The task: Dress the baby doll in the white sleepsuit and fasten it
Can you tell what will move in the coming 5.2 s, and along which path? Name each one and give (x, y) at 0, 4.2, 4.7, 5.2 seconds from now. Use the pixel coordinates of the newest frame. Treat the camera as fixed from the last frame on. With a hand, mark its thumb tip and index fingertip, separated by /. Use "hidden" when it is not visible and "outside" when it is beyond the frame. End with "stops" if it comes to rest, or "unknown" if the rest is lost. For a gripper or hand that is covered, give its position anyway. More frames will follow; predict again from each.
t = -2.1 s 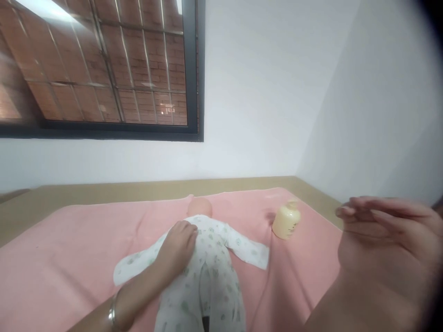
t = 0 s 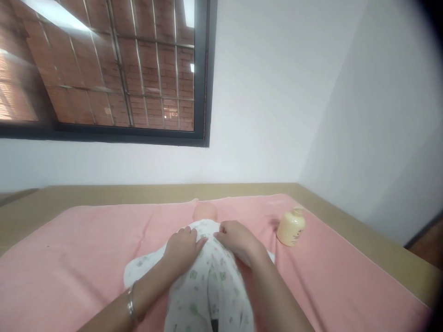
baby doll in white patterned sleepsuit: (207, 263) (206, 254) (194, 255) (189, 256)
left hand: (204, 236)/(195, 242) (216, 262)/(210, 232) (218, 281)/(228, 282) (221, 288)/(228, 276)
right hand: (220, 235)/(224, 240) (218, 213)/(201, 211) (195, 242)/(197, 223) (194, 254)/(188, 240)

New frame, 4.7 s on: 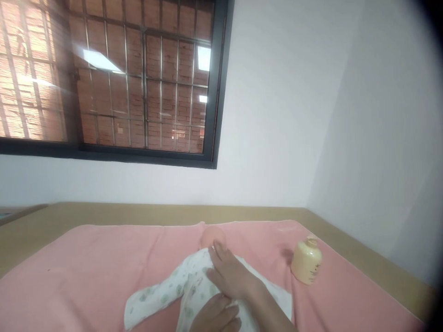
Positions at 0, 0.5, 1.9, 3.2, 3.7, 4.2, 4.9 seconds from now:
left hand: (233, 325)/(245, 326) outside/(245, 319) outside/(243, 321) outside/(244, 325) outside/(244, 323) outside outside/(250, 321)
right hand: (208, 272)/(208, 249) (208, 286)/(200, 269) (203, 292)/(197, 273) (210, 280)/(199, 275) (210, 285)/(199, 271) (197, 301)/(190, 283) (212, 282)/(218, 256)

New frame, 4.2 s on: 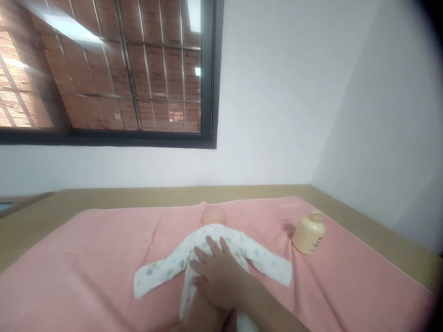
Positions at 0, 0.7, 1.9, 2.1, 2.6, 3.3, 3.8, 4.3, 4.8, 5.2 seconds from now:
baby doll in white patterned sleepsuit: (211, 264) (210, 264) (220, 268) (223, 269) (218, 261) (219, 266) stops
left hand: (234, 311)/(241, 300) (236, 305)/(248, 291) (209, 238)/(208, 242) (210, 236)/(209, 242) (208, 237)/(208, 242) (211, 237)/(211, 242) (210, 239)/(211, 242) (209, 239)/(208, 244) stops
right hand: (196, 276)/(190, 260) (211, 258)/(217, 234) (219, 234)/(226, 246) (223, 229)/(226, 243) (219, 231)/(222, 241) (220, 227)/(225, 243) (217, 229)/(224, 243) (226, 230)/(226, 242) stops

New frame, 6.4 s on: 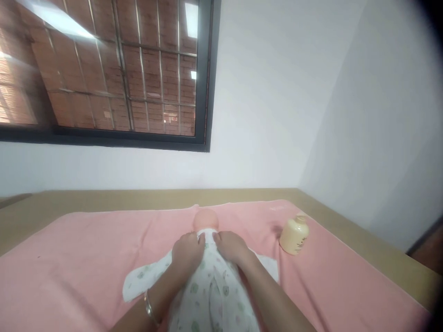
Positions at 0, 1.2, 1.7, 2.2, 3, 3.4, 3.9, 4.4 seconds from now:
baby doll in white patterned sleepsuit: (210, 272) (209, 282) (213, 286) (209, 280) stops

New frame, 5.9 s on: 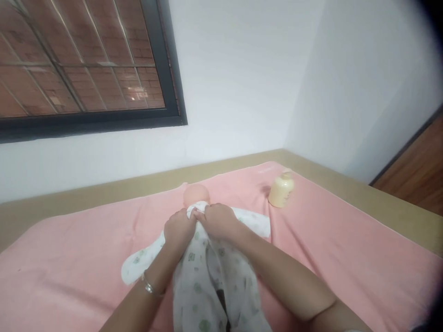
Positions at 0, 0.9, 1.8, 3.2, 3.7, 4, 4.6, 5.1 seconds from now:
right hand: (199, 217)/(206, 219) (199, 211)/(205, 218) (202, 206)/(210, 217) (203, 216)/(207, 217) (197, 208)/(207, 217) (195, 211)/(206, 218) (202, 212)/(208, 217) (202, 209)/(209, 217)

